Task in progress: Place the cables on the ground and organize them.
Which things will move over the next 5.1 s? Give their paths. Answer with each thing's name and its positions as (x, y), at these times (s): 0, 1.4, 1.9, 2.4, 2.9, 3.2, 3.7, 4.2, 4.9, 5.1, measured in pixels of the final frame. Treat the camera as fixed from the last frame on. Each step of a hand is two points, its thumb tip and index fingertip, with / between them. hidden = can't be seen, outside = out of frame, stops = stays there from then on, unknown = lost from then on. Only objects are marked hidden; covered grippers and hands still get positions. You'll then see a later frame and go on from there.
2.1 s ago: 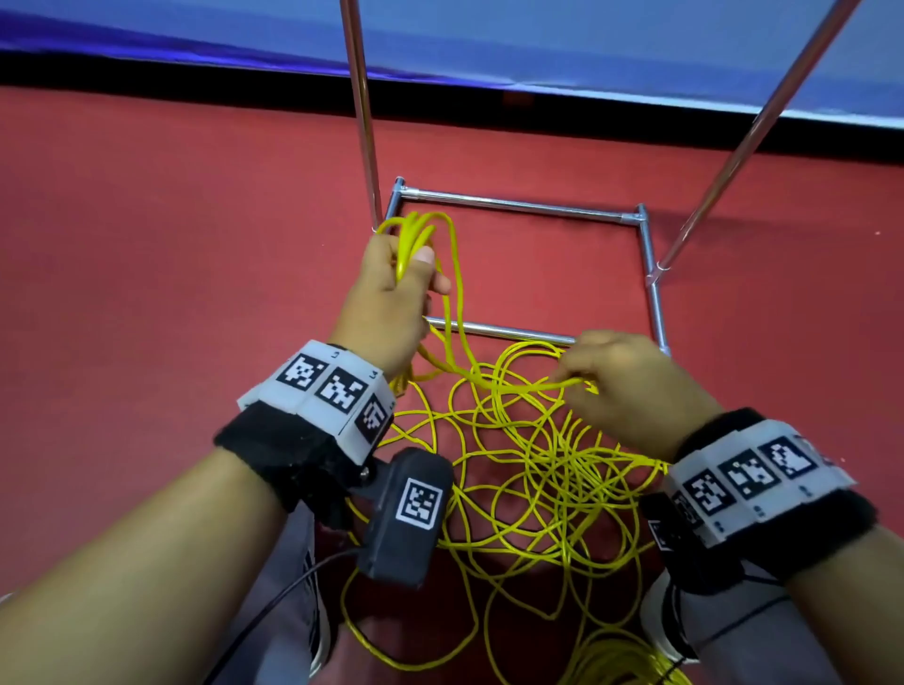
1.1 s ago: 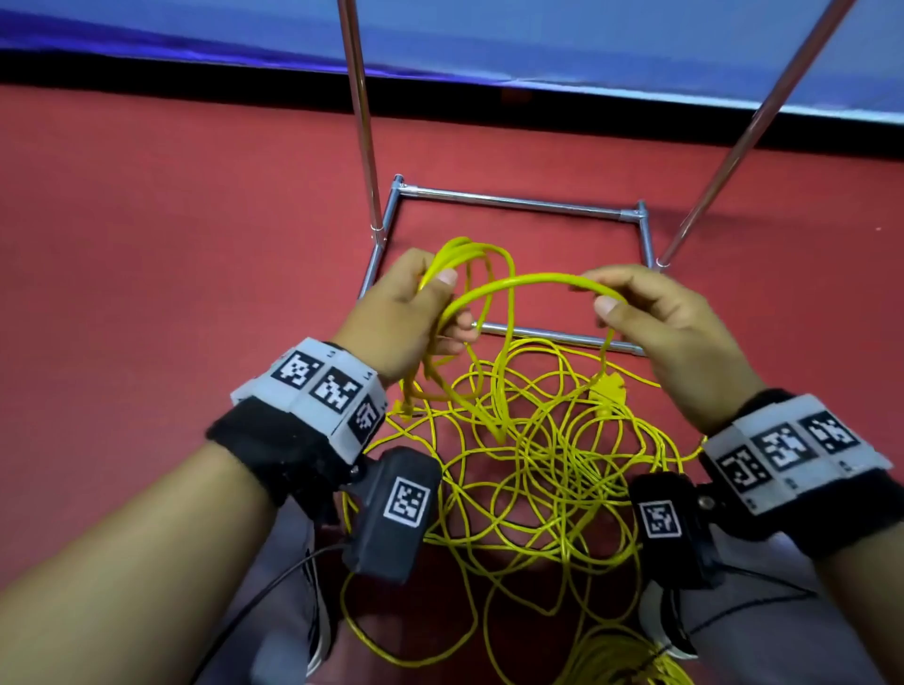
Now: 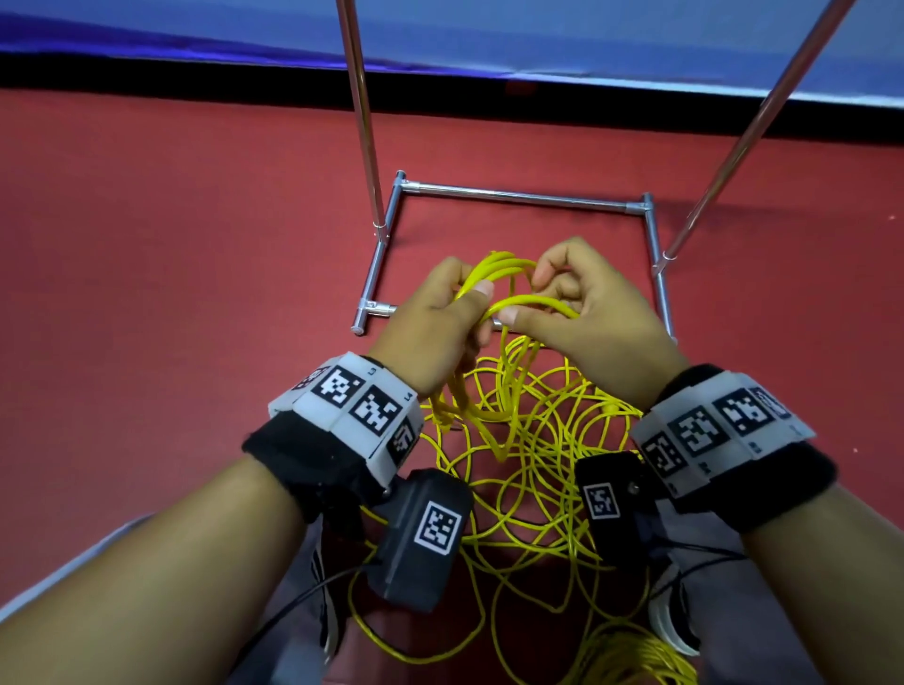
long yellow cable: (508, 395) (514, 399) (492, 394) (484, 396) (485, 390) (489, 394) (502, 410) (507, 411) (489, 406) (499, 401)
left hand: (489, 282)/(485, 299) (498, 290)/(486, 311) (485, 300)/(472, 319) (470, 276)/(457, 300) (467, 271)/(455, 293) (478, 288)/(466, 306) (498, 313)/(499, 349) (482, 267)/(494, 302) (456, 246)/(475, 287) (450, 239)/(467, 271)
right hand: (499, 312)/(533, 287) (560, 291)/(538, 294) (537, 296)/(541, 308) (561, 281)/(563, 276) (569, 283)/(553, 315) (548, 278)/(540, 320) (578, 275)/(557, 275) (554, 380)/(533, 347) (574, 310)/(559, 330) (592, 332)/(576, 349)

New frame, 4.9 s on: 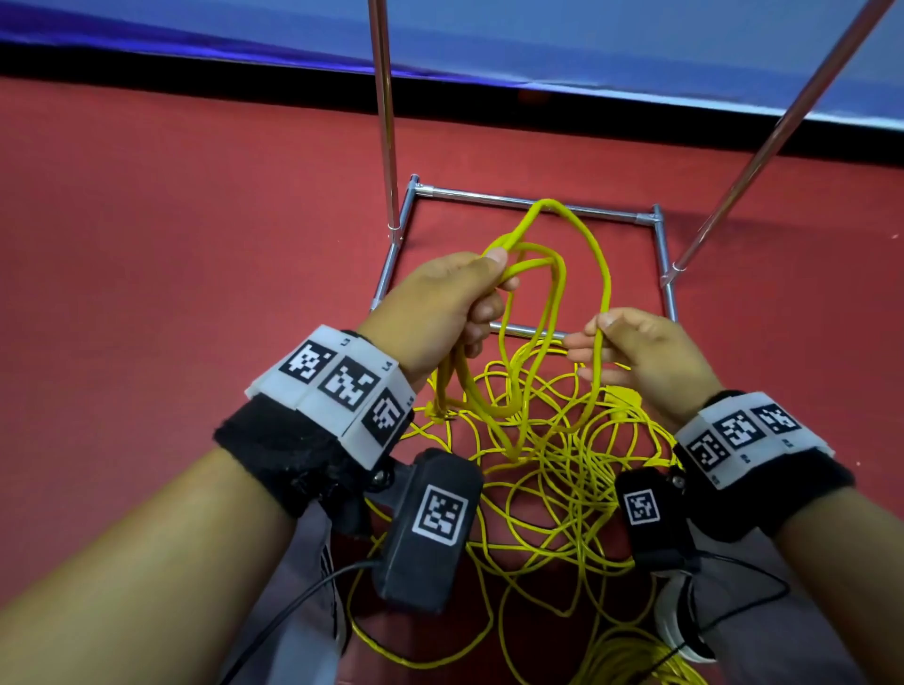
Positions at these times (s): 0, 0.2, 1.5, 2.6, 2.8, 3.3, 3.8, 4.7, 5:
long yellow cable: (520, 407) (528, 402) (557, 403) (531, 394) (526, 391) (522, 368) (536, 400) (527, 396) (498, 383)
left hand: (501, 250)/(519, 289) (495, 242)/(512, 274) (527, 308)/(523, 334) (483, 253)/(494, 280) (481, 234)/(495, 267) (506, 224)/(504, 238) (543, 301)/(534, 308) (471, 243)/(465, 255) (491, 253)/(483, 260)
right hand: (600, 316)/(586, 335) (615, 338)/(600, 355) (599, 347)/(580, 349) (595, 343)/(598, 342) (630, 354)/(628, 357) (573, 418)/(548, 407) (537, 381)/(572, 348) (537, 413)/(522, 343) (510, 440)/(477, 399)

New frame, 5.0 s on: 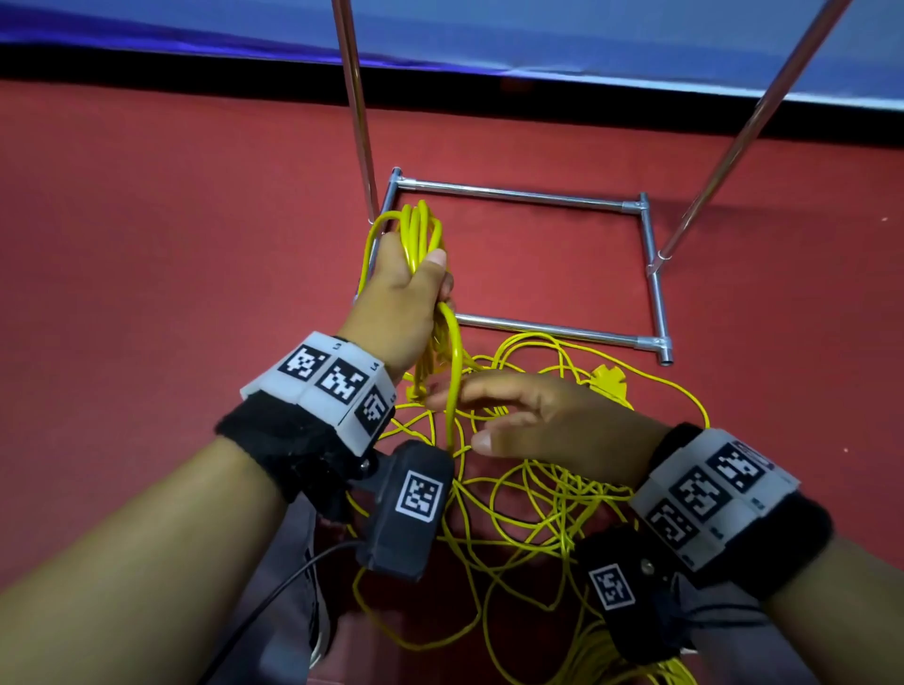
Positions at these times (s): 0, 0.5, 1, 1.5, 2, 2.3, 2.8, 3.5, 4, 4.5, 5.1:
long yellow cable: (455, 381) (482, 387) (477, 366) (474, 387) (491, 403) (493, 397) (499, 398) (497, 405) (518, 420) (498, 413) (487, 398)
left hand: (442, 246)/(436, 255) (436, 262)/(450, 264) (379, 213)/(384, 228) (435, 247)/(436, 265) (494, 294)/(487, 311) (467, 276)/(465, 291) (486, 293)/(490, 306) (502, 302)/(503, 323) (509, 328)/(512, 343) (504, 316)/(495, 335) (473, 275)/(465, 304)
right hand: (464, 440)/(428, 399) (594, 284)/(580, 281) (579, 353)/(568, 360) (552, 349)/(533, 354) (502, 320)/(529, 293) (551, 300)/(530, 293) (552, 267)/(528, 270) (543, 314)/(523, 272) (534, 327)/(535, 318) (536, 331)/(530, 282) (566, 313)/(552, 298)

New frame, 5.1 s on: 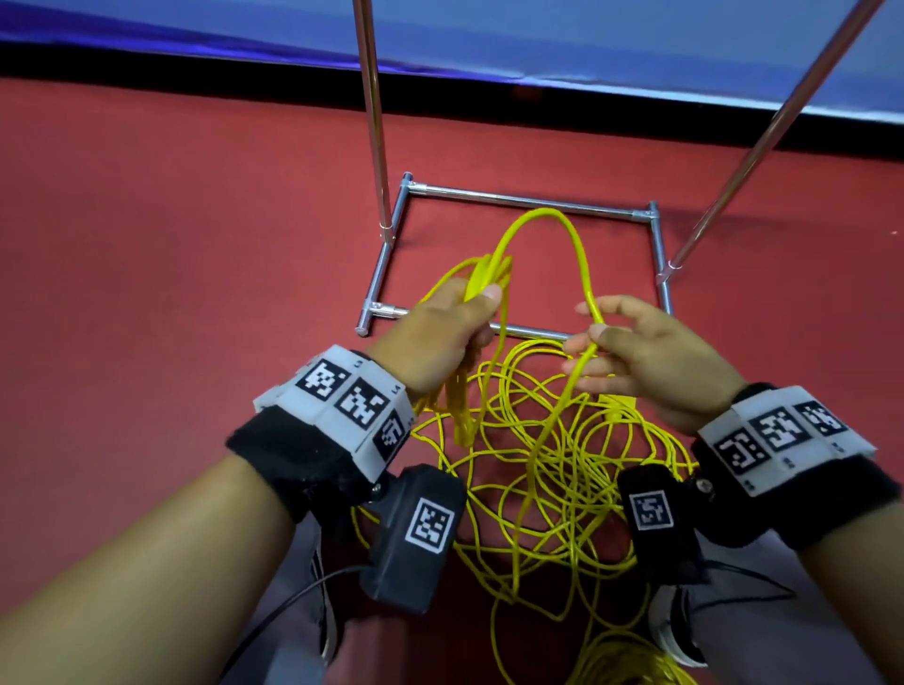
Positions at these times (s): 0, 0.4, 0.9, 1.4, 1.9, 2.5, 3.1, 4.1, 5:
left hand: (499, 284)/(491, 313) (528, 319)/(532, 357) (480, 268)/(494, 297) (481, 264)/(492, 285) (518, 325)/(522, 313) (544, 327)/(536, 285) (453, 287)/(454, 278) (528, 314)/(520, 301) (538, 308)/(509, 325)
right hand: (587, 323)/(573, 308) (591, 281)/(578, 261) (506, 404)/(503, 399) (577, 325)/(572, 333) (543, 395)/(558, 410) (544, 329)/(576, 302) (601, 331)/(593, 320) (526, 384)/(540, 360) (570, 312)/(571, 305)

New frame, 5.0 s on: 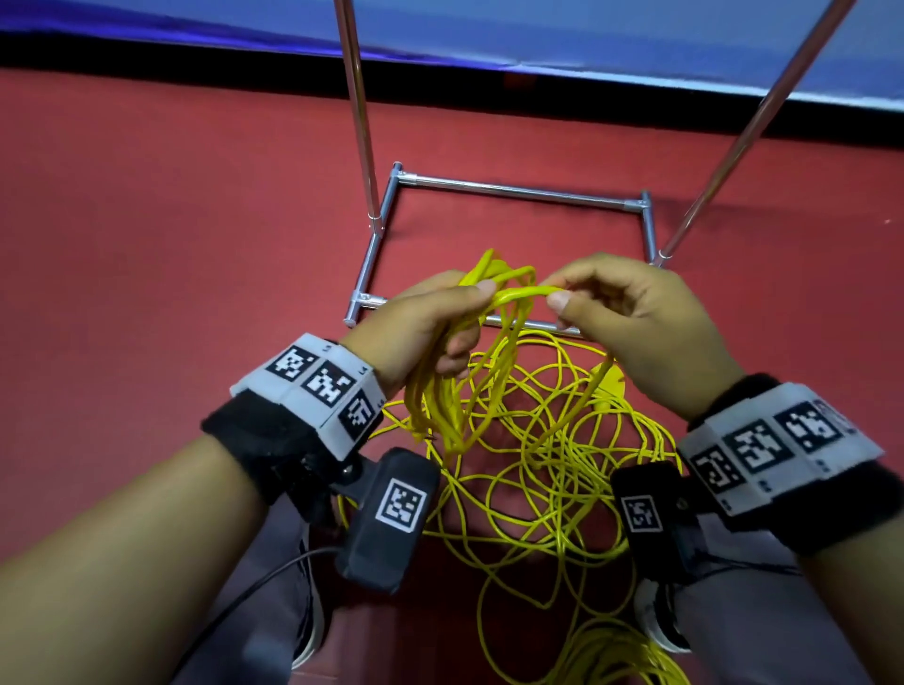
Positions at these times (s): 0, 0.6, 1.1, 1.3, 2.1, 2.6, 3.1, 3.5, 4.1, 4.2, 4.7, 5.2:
long yellow cable: (494, 395) (500, 396) (489, 402) (485, 402) (458, 383) (438, 362) (465, 361) (479, 387) (479, 395) (478, 392) (475, 392) (485, 392)
left hand: (508, 292)/(478, 310) (503, 291)/(508, 333) (503, 318)/(504, 346) (517, 327)/(504, 339) (414, 188)/(437, 217) (391, 177)/(415, 200) (419, 169)/(437, 190) (492, 261)/(480, 278) (473, 242)/(475, 263) (467, 243)/(467, 261) (478, 262)/(488, 267) (509, 288)/(497, 307)
right hand: (541, 297)/(541, 289) (526, 287)/(551, 278) (554, 274)/(553, 277) (544, 270)/(547, 281) (511, 357)/(509, 368) (517, 357)/(523, 353) (519, 425)/(492, 408) (501, 374)/(484, 349) (547, 303)/(552, 294) (562, 300)/(551, 299) (506, 348)/(513, 333) (501, 328)/(539, 297)

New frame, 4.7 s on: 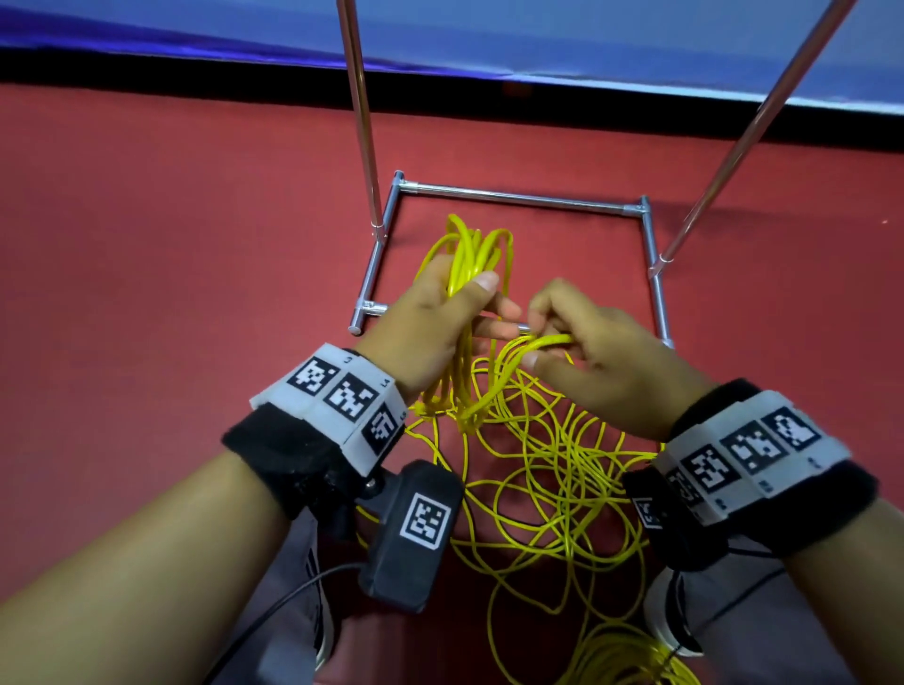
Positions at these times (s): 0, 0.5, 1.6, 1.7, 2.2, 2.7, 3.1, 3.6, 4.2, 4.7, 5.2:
long yellow cable: (489, 398) (499, 399) (511, 412) (510, 417) (502, 422) (502, 414) (487, 405) (486, 396) (476, 406) (487, 404) (466, 394)
left hand: (490, 271)/(499, 275) (520, 296)/(509, 315) (519, 301)/(509, 336) (537, 311)/(517, 344) (542, 329)/(533, 337) (536, 296)/(532, 314) (499, 266)/(507, 285) (487, 265)/(486, 283) (479, 317)/(484, 303) (479, 299)/(467, 312) (432, 230)/(435, 253)
right hand: (519, 355)/(525, 340) (513, 335)/(551, 305) (573, 294)/(556, 290) (577, 281)/(559, 281) (559, 282)/(562, 254) (573, 314)/(582, 262) (527, 366)/(548, 381) (518, 342)/(528, 348) (551, 302)/(529, 283) (552, 318)/(534, 306) (546, 371)/(551, 377)

